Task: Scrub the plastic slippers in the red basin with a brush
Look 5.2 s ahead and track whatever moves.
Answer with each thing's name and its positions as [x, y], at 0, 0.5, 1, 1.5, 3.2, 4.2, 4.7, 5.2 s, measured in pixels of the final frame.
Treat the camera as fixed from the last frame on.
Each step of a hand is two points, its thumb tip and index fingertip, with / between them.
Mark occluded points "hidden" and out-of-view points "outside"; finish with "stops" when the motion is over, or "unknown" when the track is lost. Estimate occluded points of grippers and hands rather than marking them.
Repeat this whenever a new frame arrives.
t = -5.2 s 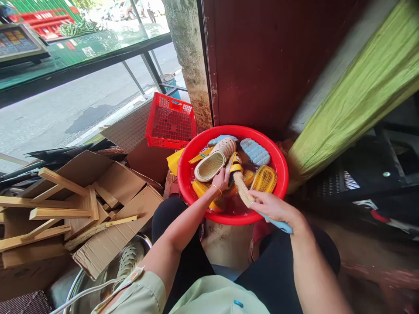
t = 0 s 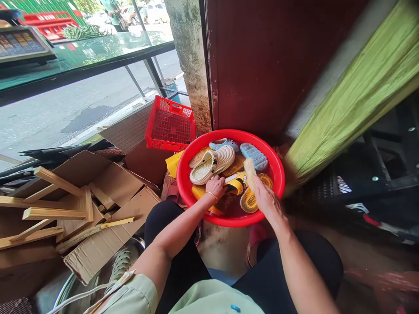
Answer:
scrub brush with blue handle: [251, 177] [266, 161] [272, 161] [276, 160] [241, 167] [247, 164] [227, 176] [224, 178]
yellow sandal with blue insole: [234, 183] [240, 173] [201, 152] [190, 163] stops
yellow sandal with blue insole: [230, 187] [230, 187] [230, 187] [230, 187] [221, 184] [217, 177] [204, 163] [213, 160]
left hand: [227, 188]/[223, 184] [232, 182]/[231, 174] [194, 158]/[190, 150] [236, 180]/[233, 168] [221, 187]/[229, 180] [214, 186]/[225, 173] [201, 162]/[213, 161] [209, 164]/[217, 162]
right hand: [256, 188]/[253, 177] [268, 177]/[270, 164] [273, 174]/[276, 164] [279, 171]/[281, 162] [242, 182]/[244, 173] [247, 175]/[250, 170] [232, 200]/[234, 183] [224, 196]/[224, 183]

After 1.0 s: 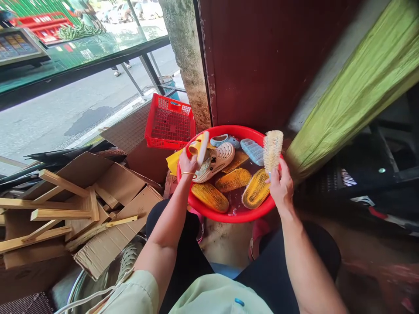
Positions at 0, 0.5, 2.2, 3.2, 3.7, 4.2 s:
scrub brush with blue handle: [272, 155] [277, 154] [242, 162] [247, 159] [227, 172] [224, 174]
yellow sandal with blue insole: [200, 148] [190, 160] stops
yellow sandal with blue insole: [232, 181] [232, 181] [225, 180] [221, 173] [206, 159] [214, 155]
left hand: [193, 155]/[189, 147] [237, 176]/[233, 163] [221, 183]/[229, 176] [214, 182]/[225, 169] [200, 158]/[213, 157] [208, 161]/[216, 158]
right hand: [274, 169]/[277, 158] [280, 166]/[283, 156] [243, 178]/[245, 168] [247, 170]/[251, 165] [232, 196]/[234, 179] [224, 192]/[225, 179]

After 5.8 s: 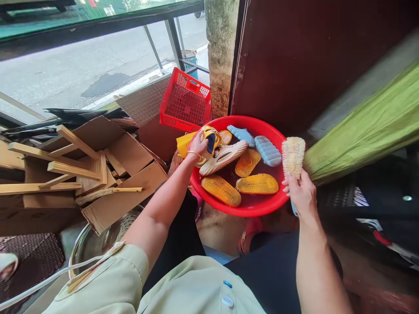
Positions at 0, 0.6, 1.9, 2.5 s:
scrub brush with blue handle: [293, 163] [296, 163] [261, 159] [281, 166]
yellow plastic slipper: [257, 184] [257, 184] [235, 145] [228, 126]
left hand: [212, 141]/[208, 131] [255, 186]/[256, 169] [244, 161]/[233, 144] [231, 140]/[229, 134]
right hand: [287, 173]/[287, 169] [293, 173]/[291, 171] [254, 176]/[260, 170] [276, 173]/[278, 173]

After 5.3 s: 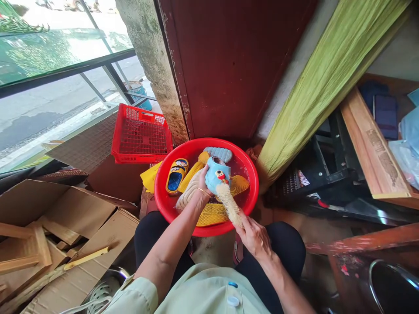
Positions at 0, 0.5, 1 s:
scrub brush with blue handle: [229, 202] [236, 190] [255, 183]
light blue plastic slipper: [217, 175] [205, 175] [195, 172]
left hand: [209, 164]/[220, 166] [197, 165]/[212, 164] [189, 162]/[202, 160]
right hand: [237, 224]/[236, 207] [242, 207]/[242, 194] [254, 194]/[253, 197]

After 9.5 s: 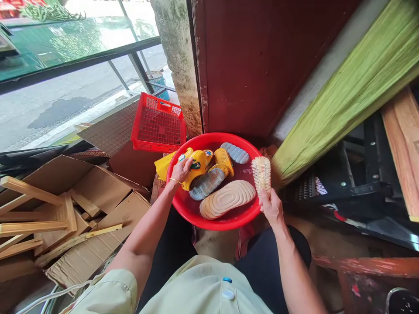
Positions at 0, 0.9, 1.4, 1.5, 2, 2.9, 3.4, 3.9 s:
scrub brush with blue handle: [262, 177] [264, 181] [252, 184] [251, 183] [244, 178] [249, 186] [253, 191] [264, 189]
yellow plastic slipper: [196, 167] [207, 190] stops
cream white clog: [227, 199] [235, 197] [234, 196] [233, 195] [229, 192] [227, 182] [207, 173] [191, 167]
left hand: [192, 160]/[193, 162] [234, 194]/[232, 179] [236, 202]/[232, 180] [236, 203]/[231, 180] [231, 205]/[226, 177] [219, 177]/[226, 176] unknown
right hand: [262, 190]/[261, 197] [265, 191]/[262, 199] [250, 199]/[256, 188] [249, 200]/[255, 188] [249, 193]/[251, 182] [237, 191]/[237, 186] [254, 212]/[253, 199] [269, 200]/[266, 192]

